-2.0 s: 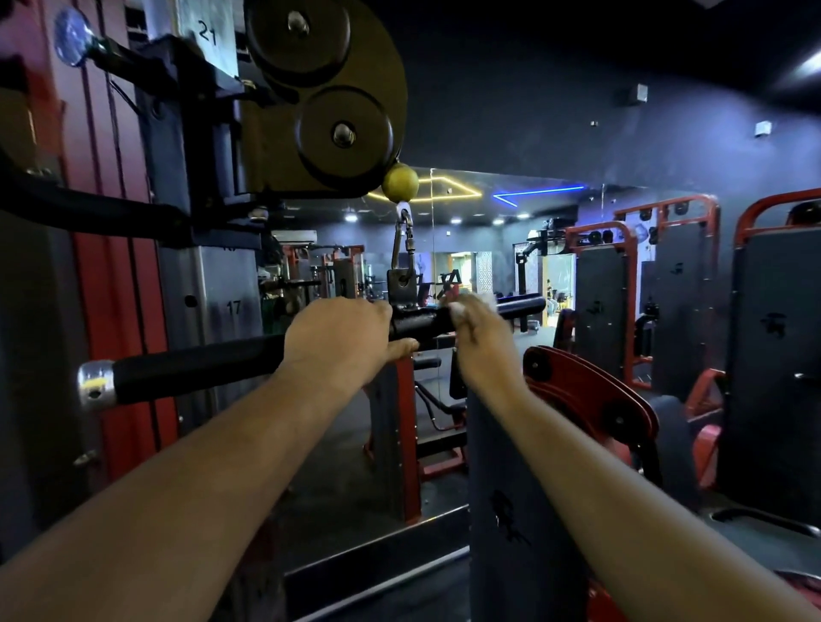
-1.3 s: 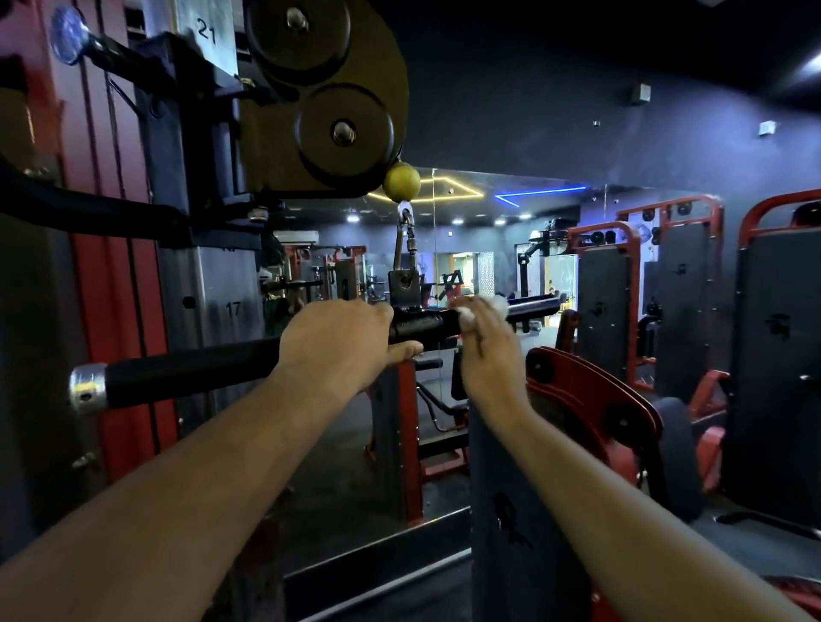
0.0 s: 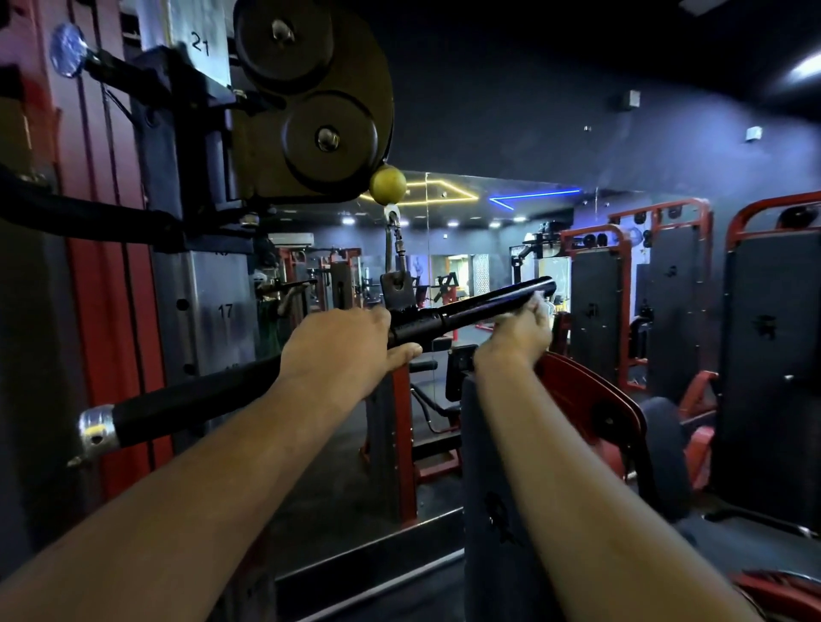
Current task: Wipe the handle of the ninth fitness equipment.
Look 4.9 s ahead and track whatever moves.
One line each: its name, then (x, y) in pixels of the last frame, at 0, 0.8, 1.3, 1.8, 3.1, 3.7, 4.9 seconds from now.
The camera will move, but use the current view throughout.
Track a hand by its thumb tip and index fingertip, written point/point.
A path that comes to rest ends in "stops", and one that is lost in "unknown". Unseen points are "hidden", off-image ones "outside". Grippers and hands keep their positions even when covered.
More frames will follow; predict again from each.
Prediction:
white cleaning wipe: (541, 305) (488, 301) (521, 286) (442, 309) (269, 430) (248, 430) (346, 376)
black straight cable bar: (403, 328) (402, 329) (404, 329) (401, 328) (369, 336) (374, 331) (389, 327)
left hand: (417, 342)/(370, 324) (411, 345)/(365, 323) (414, 344)/(369, 320) (383, 361)/(352, 317) (245, 464)/(225, 432) (267, 464)/(259, 441) (296, 503)/(277, 404)
right hand: (521, 308)/(524, 293) (470, 310)/(463, 294) (519, 290)/(510, 293) (433, 320)/(427, 293) (283, 420)/(251, 393) (247, 462)/(211, 439) (333, 415)/(316, 378)

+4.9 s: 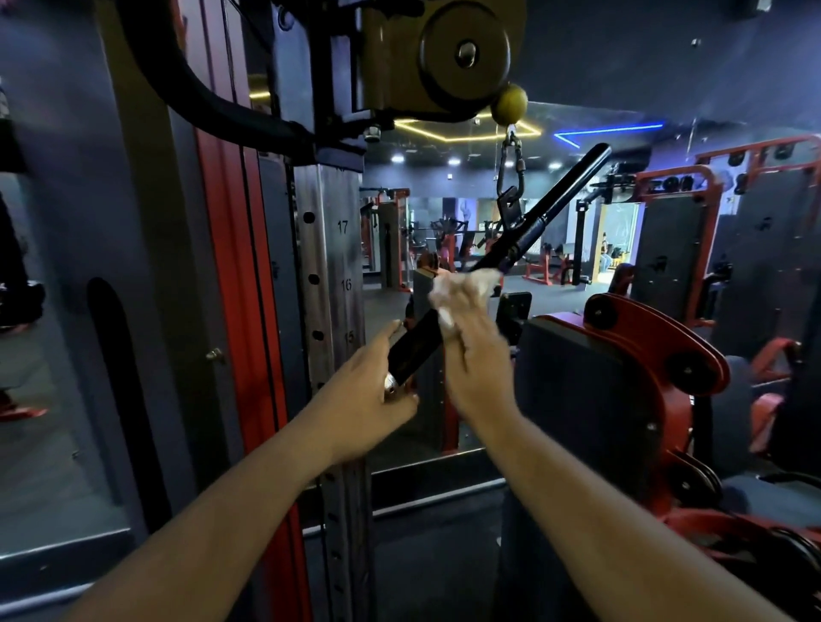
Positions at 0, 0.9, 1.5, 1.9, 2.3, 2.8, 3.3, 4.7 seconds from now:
white cleaning wipe: (462, 291) (424, 332) (473, 312) (491, 358) (479, 324) (501, 232) (451, 262) (512, 272)
black straight cable bar: (513, 244) (504, 247) (522, 243) (518, 245) (516, 243) (507, 244) (492, 245) (521, 247)
left hand: (420, 396)/(399, 312) (415, 390)/(361, 293) (448, 356)/(426, 305) (432, 350)/(408, 305) (444, 347)/(418, 298) (441, 341)/(418, 296) (423, 341)/(405, 311) (394, 281)/(410, 289)
right hand: (448, 327)/(433, 292) (420, 355)/(393, 345) (470, 329)/(460, 313) (499, 353)/(494, 345) (472, 341)/(460, 312) (515, 254)/(501, 230) (475, 259)/(453, 248) (518, 290)/(512, 264)

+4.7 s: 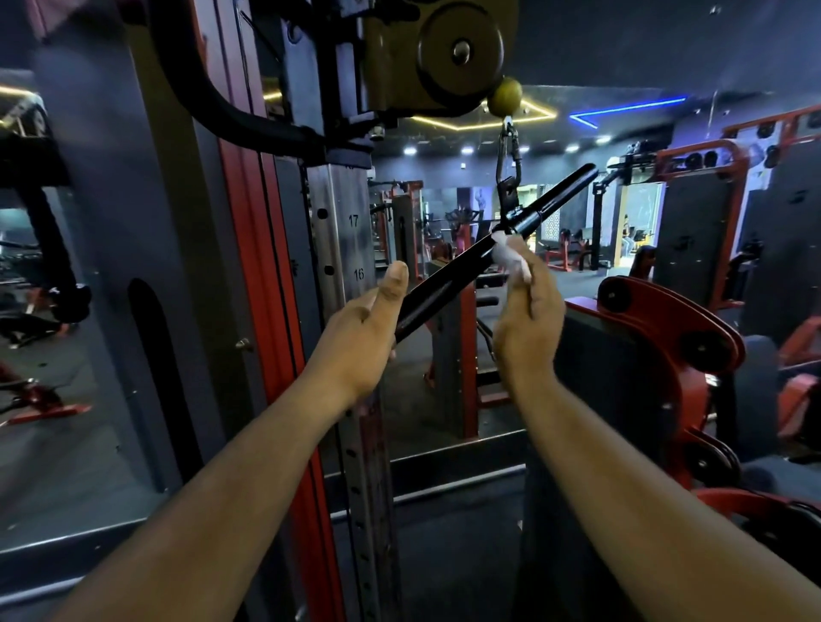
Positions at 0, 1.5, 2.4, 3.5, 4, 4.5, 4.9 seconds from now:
white cleaning wipe: (509, 255) (491, 261) (414, 296) (485, 286) (514, 315) (601, 212) (619, 185)
left hand: (397, 265)/(415, 274) (432, 298)/(434, 293) (430, 341)/(364, 261) (445, 302)/(437, 294) (416, 297)/(409, 284) (437, 271)/(389, 253) (439, 263)/(397, 246)
right hand: (515, 272)/(509, 247) (477, 286)/(472, 258) (404, 315)/(398, 332) (483, 297)/(474, 277) (540, 307)/(526, 295) (614, 212)/(608, 192) (622, 197)/(612, 185)

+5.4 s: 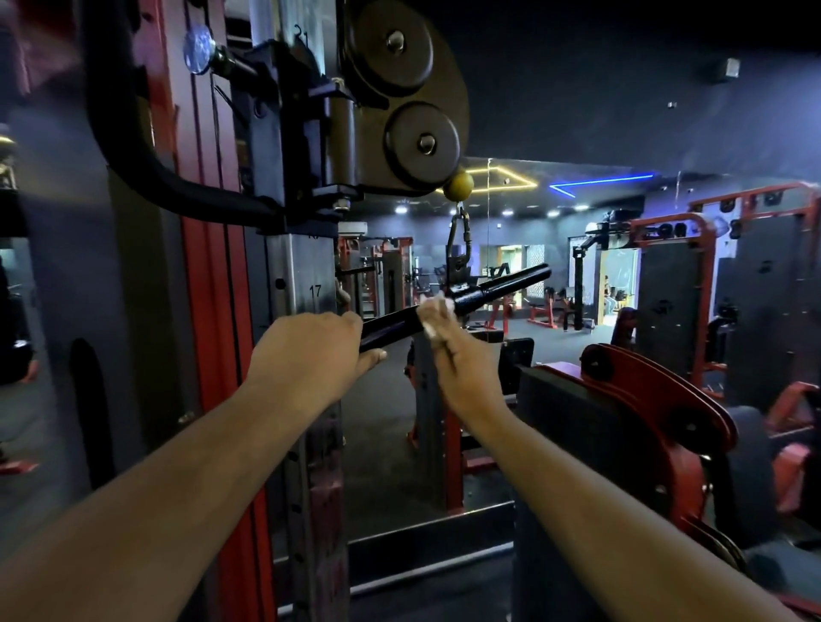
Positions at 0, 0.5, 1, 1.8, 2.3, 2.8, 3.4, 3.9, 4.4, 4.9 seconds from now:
white cleaning wipe: (439, 314) (422, 305) (378, 248) (88, 19) outside (203, 72) (171, 183) (84, 100) (124, 119) (244, 187)
left hand: (386, 346)/(347, 326) (392, 355)/(353, 336) (328, 280)/(301, 250) outside outside (105, 47)/outside (114, 67)/outside outside (113, 65)/outside (119, 75)/outside
right hand: (435, 336)/(423, 313) (407, 328)/(394, 307) (394, 236)/(380, 211) (115, 88)/(53, 15) (104, 24)/outside (187, 140)/(154, 65) (150, 126)/(135, 133) (98, 160)/(62, 141) (158, 171)/(97, 101) (246, 216)/(208, 174)

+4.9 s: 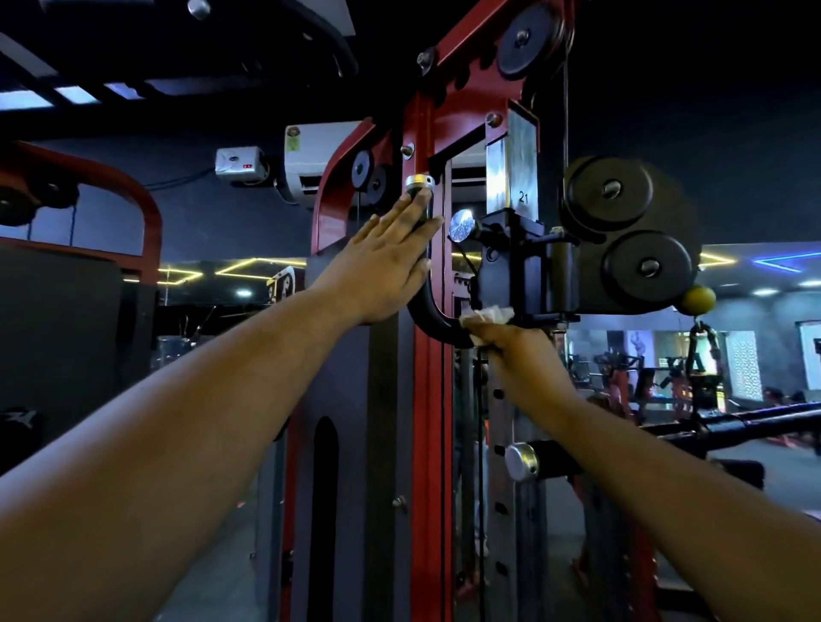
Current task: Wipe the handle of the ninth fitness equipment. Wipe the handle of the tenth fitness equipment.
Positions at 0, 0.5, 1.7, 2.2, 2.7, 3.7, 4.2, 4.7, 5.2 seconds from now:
white cleaning wipe: (488, 321) (447, 317) (452, 347) (435, 395) outside hidden hidden hidden hidden
left hand: (427, 259)/(436, 210) (409, 267)/(418, 210) (406, 291)/(424, 240) (411, 375)/(425, 315) outside/(431, 568) unknown
right hand: (486, 343)/(462, 313) (459, 334)/(435, 297) (482, 339)/(458, 302) (463, 381)/(450, 384) outside unknown

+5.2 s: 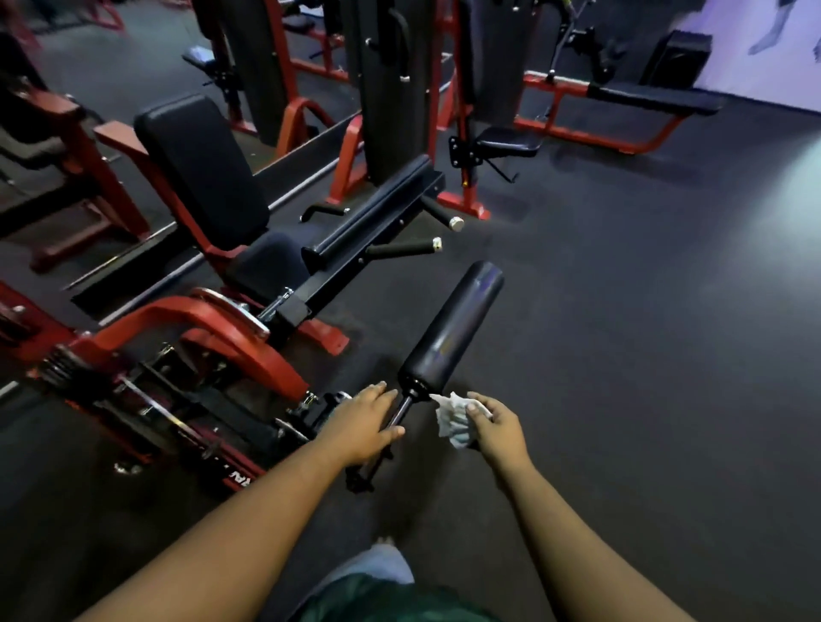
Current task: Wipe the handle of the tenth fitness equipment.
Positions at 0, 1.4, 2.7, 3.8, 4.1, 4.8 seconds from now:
white cleaning wipe: (457, 418) (449, 210) (440, 195) (456, 231) (426, 200) (427, 206)
left hand: (401, 426)/(391, 385) (413, 233)/(381, 220) stops
right hand: (471, 410)/(467, 403) (468, 211)/(453, 211) (451, 191)/(441, 193) (458, 224)/(453, 232) (436, 202)/(426, 198) (432, 214)/(432, 217)

